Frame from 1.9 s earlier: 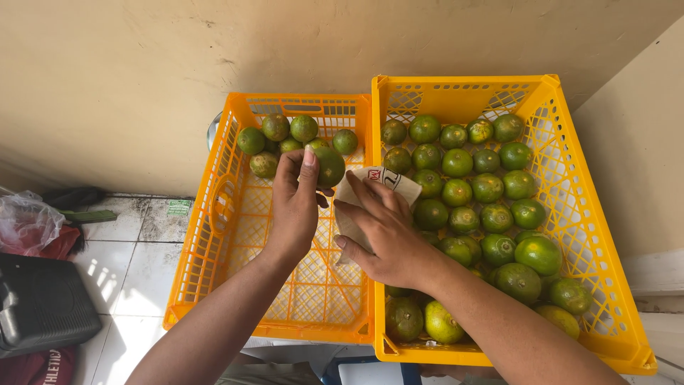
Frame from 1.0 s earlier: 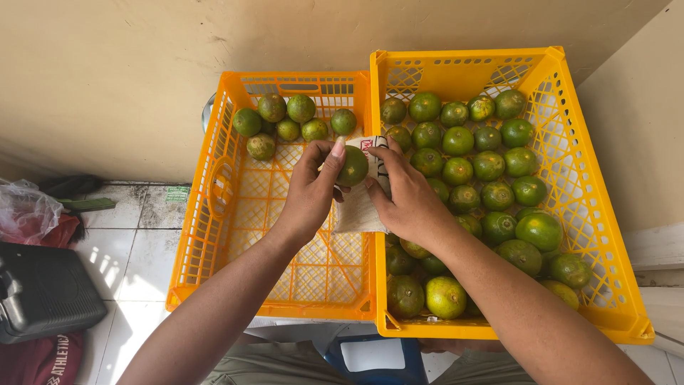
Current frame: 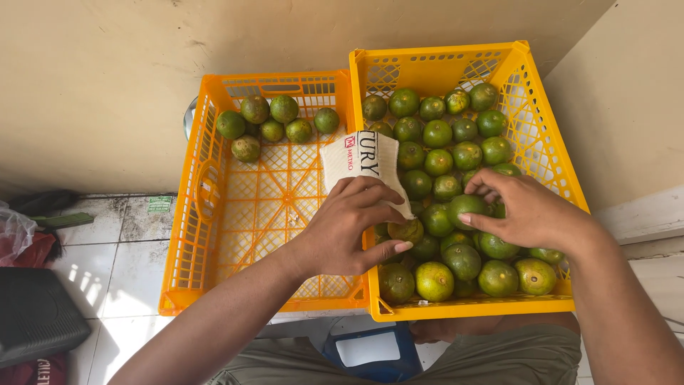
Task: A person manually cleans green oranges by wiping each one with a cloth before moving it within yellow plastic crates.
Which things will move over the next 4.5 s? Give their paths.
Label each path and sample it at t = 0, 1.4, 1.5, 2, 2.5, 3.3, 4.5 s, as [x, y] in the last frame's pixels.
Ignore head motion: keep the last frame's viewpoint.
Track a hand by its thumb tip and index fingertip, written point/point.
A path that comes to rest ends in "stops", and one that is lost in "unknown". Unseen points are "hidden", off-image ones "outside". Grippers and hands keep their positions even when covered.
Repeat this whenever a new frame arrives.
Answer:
dark green orange: [467, 211] [473, 225] stops
white printed cloth: [361, 169] [370, 167] [370, 167] [370, 167] [345, 169] [376, 167] [370, 178]
pale mottled green orange: [246, 149] [254, 154] [254, 154] [273, 182] [298, 161] [344, 152] [350, 163]
small bright green orange: [231, 124] [231, 124] [229, 130] [252, 163] [270, 150] stops
left hand: [407, 247]/[402, 229] [262, 175]/[242, 140] [261, 170]/[237, 150] [279, 202]/[272, 171] [319, 158]/[302, 162] [354, 175]/[347, 133] [347, 165]/[353, 147]
right hand: [463, 222]/[467, 196] [278, 180]/[282, 161] [290, 177]/[292, 159] [293, 202]/[284, 179] [357, 207]/[347, 149] [373, 165]/[365, 131] [373, 174]/[360, 130]

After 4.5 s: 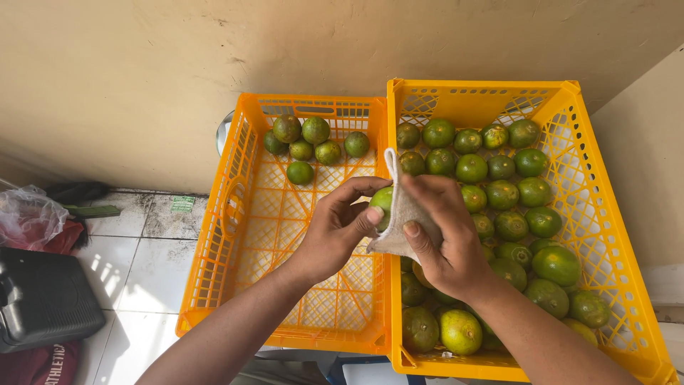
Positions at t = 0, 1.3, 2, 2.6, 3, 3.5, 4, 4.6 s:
white printed cloth: [401, 217] [401, 245] [399, 239] [398, 240] [401, 232] [385, 235] [391, 238] [396, 239]
left hand: [382, 207]/[388, 186] [388, 220]/[390, 186] [389, 224]/[385, 169] [381, 210]/[377, 175] [388, 218]/[390, 183] [361, 190]/[375, 191] [372, 200]/[387, 170] [387, 221]/[405, 197]
right hand: [410, 223]/[401, 177] [415, 218]/[404, 172] [418, 216]/[408, 166] [419, 214]/[405, 169] [412, 220]/[408, 168] [386, 235]/[390, 181] [397, 232]/[407, 173] [417, 224]/[411, 171]

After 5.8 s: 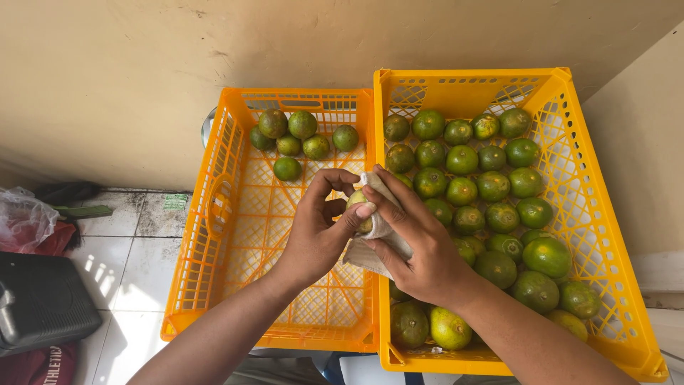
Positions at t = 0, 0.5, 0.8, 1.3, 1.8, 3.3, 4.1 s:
white printed cloth: [372, 235] [384, 245] [373, 244] [379, 236] [374, 239] stops
pale mottled green orange: [361, 210] [377, 206] [368, 214] [377, 195] [371, 198] [373, 196] [372, 203]
left hand: [365, 205]/[358, 180] [372, 219]/[381, 186] [356, 198]/[368, 193] [366, 205]/[366, 177] [342, 186]/[365, 184] [355, 193]/[375, 180] [371, 221]/[377, 185]
right hand: [371, 240]/[365, 187] [401, 220]/[390, 166] [370, 243]/[367, 191] [391, 224]/[398, 163] [379, 232]/[388, 169] [385, 227]/[398, 161] [389, 232]/[390, 166]

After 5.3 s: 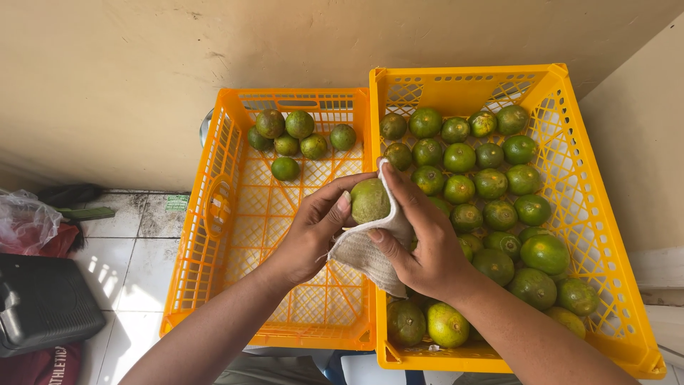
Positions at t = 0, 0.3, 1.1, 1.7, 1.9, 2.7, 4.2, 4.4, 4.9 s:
pale mottled green orange: [370, 201] [364, 205] [361, 209] [371, 203] [361, 216] [354, 212] [369, 200] [366, 196] [373, 197]
left hand: [349, 196]/[372, 177] [368, 219]/[366, 188] [354, 196]/[378, 183] [357, 206]/[372, 174] [342, 191]/[358, 191] [341, 176]/[363, 207] [367, 218]/[363, 167] [354, 196]/[364, 180] [360, 204]/[365, 172]
right hand: [375, 232]/[385, 166] [372, 231]/[366, 176] [367, 240]/[364, 182] [385, 230]/[390, 160] [364, 251]/[367, 179] [356, 248]/[362, 179] [375, 232]/[384, 163] [372, 229]/[378, 164] [384, 219]/[387, 159]

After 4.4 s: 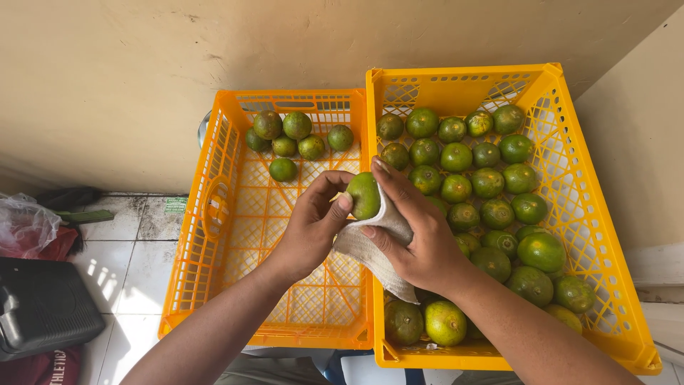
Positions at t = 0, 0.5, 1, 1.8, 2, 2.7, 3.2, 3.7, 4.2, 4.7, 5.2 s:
white printed cloth: [374, 237] [371, 241] [376, 240] [374, 238] [370, 239] [365, 248] [374, 238] [369, 244] [371, 239] [370, 242] [378, 228]
pale mottled green orange: [362, 196] [369, 196] [368, 196] [365, 194] [357, 203] [354, 212] [366, 196] [364, 209] [364, 195] [355, 198] [361, 190]
left hand: [350, 195]/[360, 179] [356, 203]/[361, 171] [356, 197]/[372, 184] [357, 209]/[352, 174] [332, 181]/[363, 177] [337, 185]/[346, 192] [355, 207]/[358, 175] [364, 208]/[378, 188] [355, 202]/[359, 174] [330, 183]/[351, 176] [340, 190]/[354, 161]
right hand: [368, 228]/[373, 163] [379, 217]/[381, 158] [386, 217]/[384, 159] [380, 222]/[383, 158] [365, 236]/[370, 166] [357, 244]/[362, 177] [369, 228]/[380, 163] [361, 237]/[365, 173] [373, 218]/[381, 171] [366, 224]/[374, 170] [378, 207]/[378, 163]

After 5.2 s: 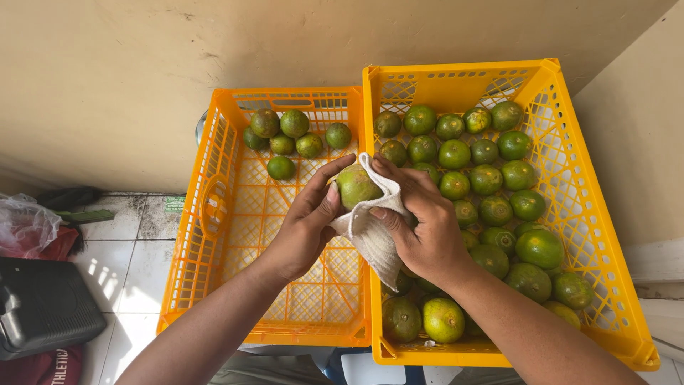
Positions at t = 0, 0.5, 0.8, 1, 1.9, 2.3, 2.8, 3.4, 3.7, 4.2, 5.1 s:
white printed cloth: [374, 225] [369, 229] [370, 228] [367, 234] [364, 234] [363, 230] [365, 237] [367, 238] [365, 231] [362, 187] [371, 208]
pale mottled green orange: [358, 187] [355, 190] [361, 188] [360, 192] [352, 197] [351, 195] [356, 197] [360, 198] [355, 202] [303, 152] [354, 184]
left hand: [336, 188]/[351, 158] [341, 187]/[364, 163] [353, 202]/[356, 168] [343, 192]/[358, 170] [324, 175]/[357, 197] [328, 180]/[353, 165] [337, 185]/[346, 180] [343, 194]/[345, 171] [338, 186]/[348, 185] [281, 157]/[283, 140] [335, 174]/[348, 171]
right hand: [374, 204]/[374, 160] [369, 218]/[378, 161] [379, 206]/[379, 164] [375, 212]/[377, 162] [367, 220]/[370, 162] [359, 222]/[367, 165] [365, 218]/[367, 163] [368, 219]/[365, 169] [361, 225]/[359, 174] [352, 225]/[363, 166] [376, 203]/[372, 161]

